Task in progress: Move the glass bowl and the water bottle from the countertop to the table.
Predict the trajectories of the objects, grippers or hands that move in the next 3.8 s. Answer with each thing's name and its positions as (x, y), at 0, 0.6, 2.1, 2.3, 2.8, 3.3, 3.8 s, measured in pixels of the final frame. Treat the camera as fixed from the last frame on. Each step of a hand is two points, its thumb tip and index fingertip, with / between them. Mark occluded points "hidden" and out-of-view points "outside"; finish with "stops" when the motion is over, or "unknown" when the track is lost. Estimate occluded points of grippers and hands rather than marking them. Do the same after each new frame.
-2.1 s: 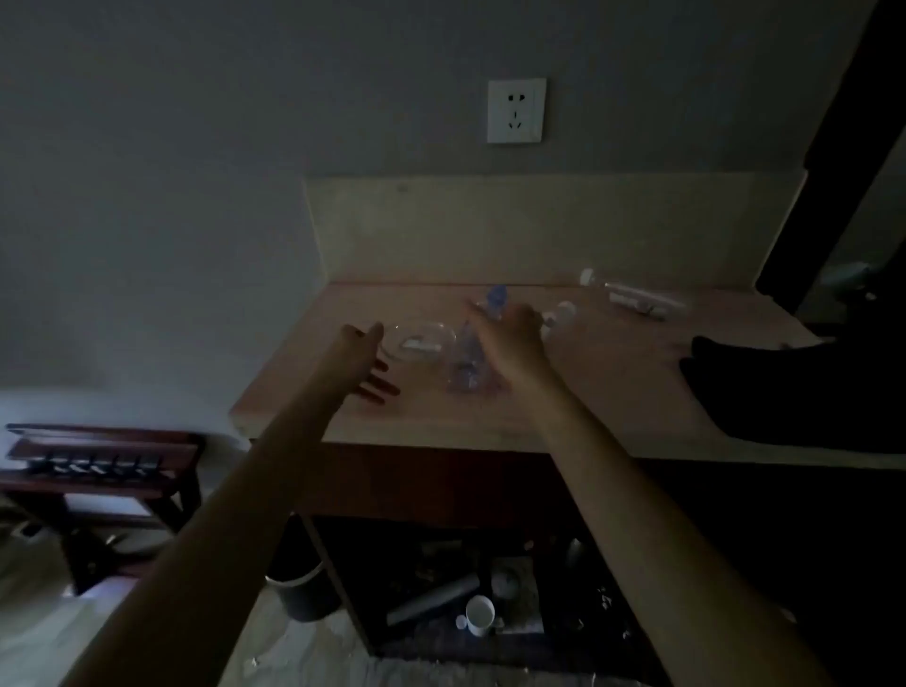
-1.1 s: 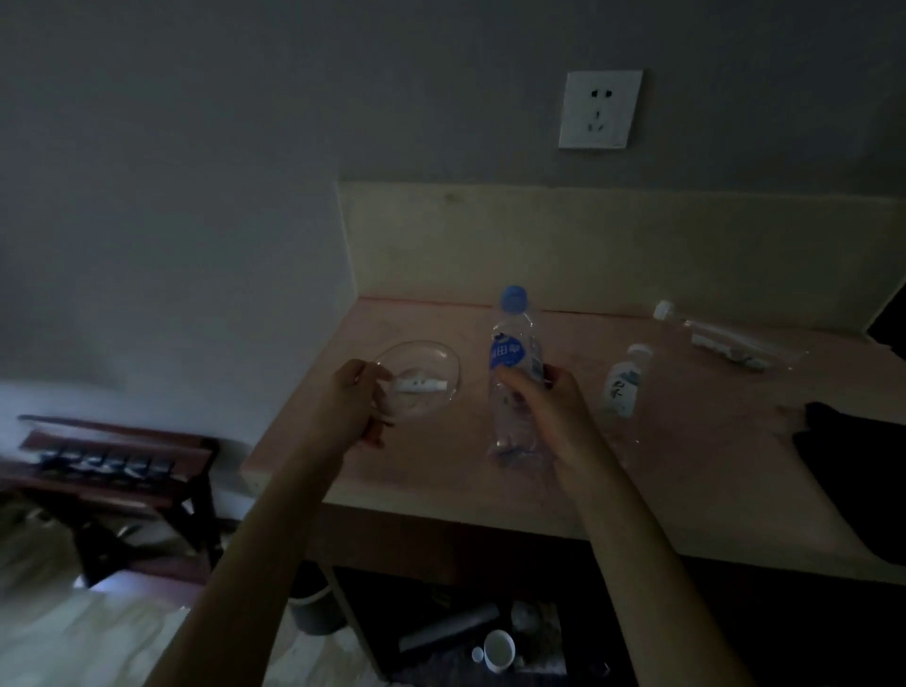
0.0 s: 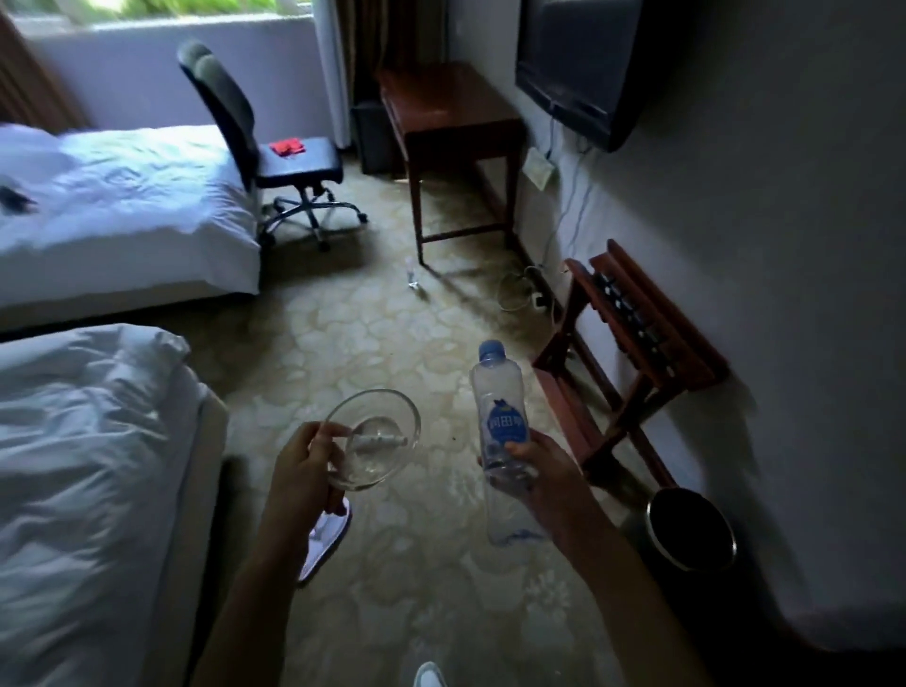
clear glass bowl: (371, 439) (317, 287) (318, 91) (333, 97) (387, 81) (431, 104) (439, 110)
water bottle with blue cap and label: (505, 443) (393, 281) (355, 90) (365, 97) (401, 82) (446, 96) (445, 104)
left hand: (328, 431)/(349, 437) (286, 286)/(301, 285) (307, 86)/(310, 89) (326, 90)/(328, 93) (386, 73)/(385, 77) (428, 96)/(429, 100) (440, 101)/(437, 107)
right hand: (501, 451)/(488, 445) (381, 279)/(382, 281) (345, 81)/(357, 91) (352, 81)/(369, 101) (388, 65)/(404, 88) (432, 91)/(447, 93) (432, 99)/(448, 98)

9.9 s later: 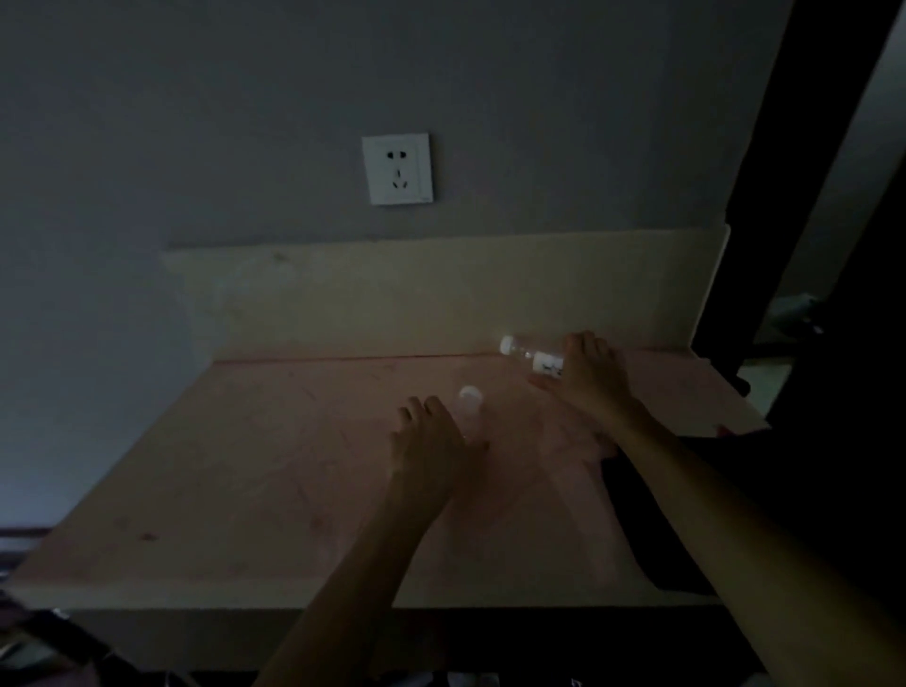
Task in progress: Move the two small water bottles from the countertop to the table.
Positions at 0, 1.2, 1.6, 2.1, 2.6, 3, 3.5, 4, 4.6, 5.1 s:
small clear bottle with white cap: (462, 429) outside hidden hidden hidden hidden hidden hidden outside outside
small clear bottle with white cap: (559, 365) outside outside outside outside hidden hidden outside outside outside
left hand: (488, 436)/(434, 414) outside unknown
right hand: (527, 376)/(568, 343) outside outside outside outside unknown

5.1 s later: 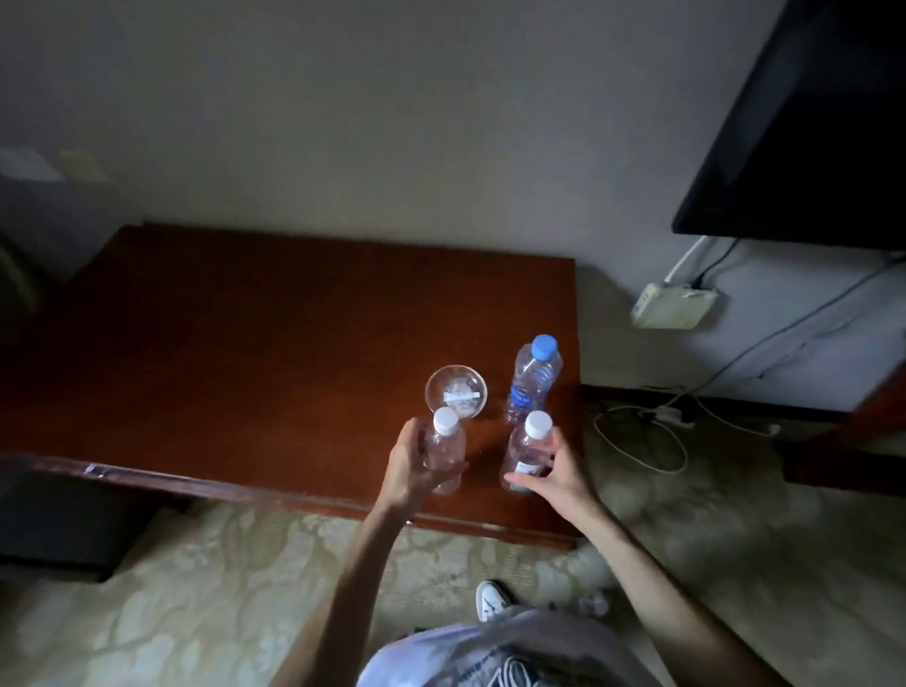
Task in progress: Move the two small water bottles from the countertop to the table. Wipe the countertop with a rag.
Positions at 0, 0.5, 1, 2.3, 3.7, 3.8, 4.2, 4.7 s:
small clear bottle with white cap: (444, 450) (441, 455) (451, 458) (554, 483) hidden hidden hidden hidden
small clear bottle with white cap: (528, 453) (527, 463) (526, 465) (565, 503) hidden hidden hidden hidden
left hand: (466, 470)/(435, 442) (462, 481)/(437, 446) (469, 476)/(448, 441) outside outside outside outside outside
right hand: (510, 488)/(530, 443) (501, 491)/(530, 453) (510, 508)/(554, 456) outside outside outside outside outside

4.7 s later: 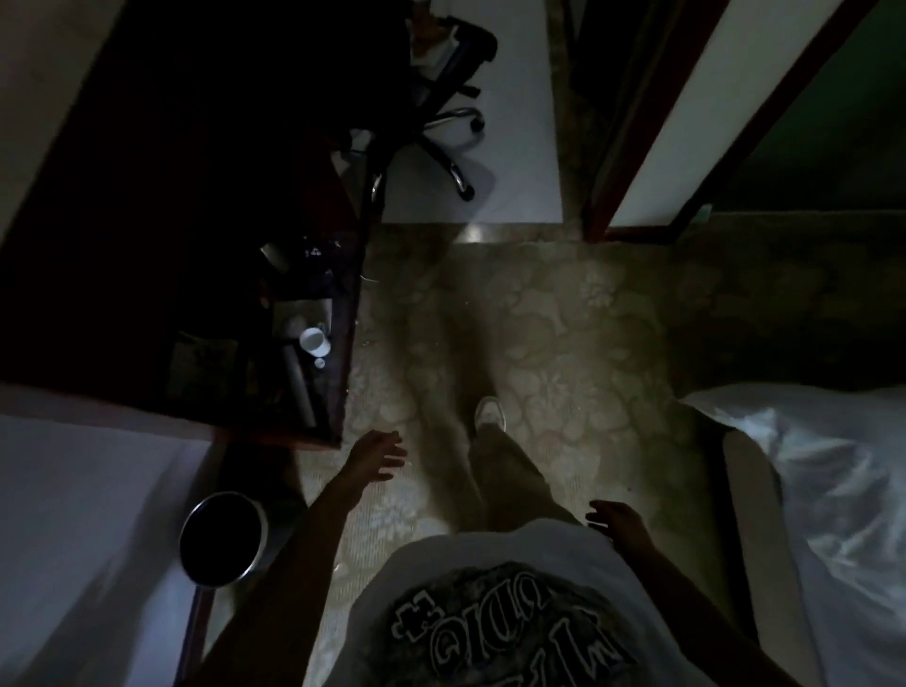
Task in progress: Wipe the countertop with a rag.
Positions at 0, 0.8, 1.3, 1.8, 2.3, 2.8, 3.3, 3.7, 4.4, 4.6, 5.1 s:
left hand: (400, 436)/(404, 445) (311, 71)/(308, 82) outside outside outside outside outside outside (68, 28)/outside (59, 7)/outside (16, 105)/outside
right hand: (595, 512)/(591, 516) (375, 64)/(371, 54) outside outside outside outside outside outside outside outside outside

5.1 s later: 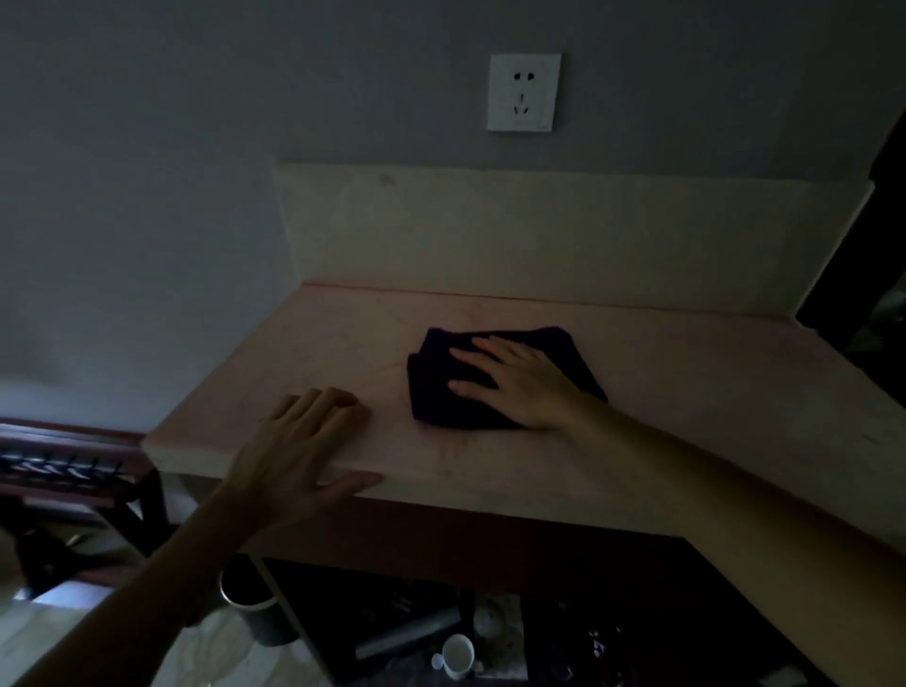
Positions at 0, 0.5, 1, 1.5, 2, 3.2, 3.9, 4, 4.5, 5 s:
dark folded rag: (501, 378) (459, 323) (416, 436) (385, 309) (311, 417) (240, 422) (331, 303) (330, 307) (379, 425) (416, 312)
left hand: (377, 471)/(361, 416) (374, 478)/(363, 419) (251, 463)/(254, 402) (252, 461)/(255, 399) (213, 478)/(211, 416) (157, 492)/(153, 377) (282, 458)/(270, 382) (284, 459)/(263, 376) (294, 480)/(299, 389) (328, 464)/(339, 400)
right hand: (456, 385)/(457, 350) (418, 326)/(427, 303) (357, 441)/(373, 391) (342, 308)/(359, 292) (242, 422)/(279, 377) (162, 442)/(189, 387) (292, 305)/(301, 287) (286, 309)/(301, 290) (327, 435)/(336, 387) (378, 311)/(391, 293)

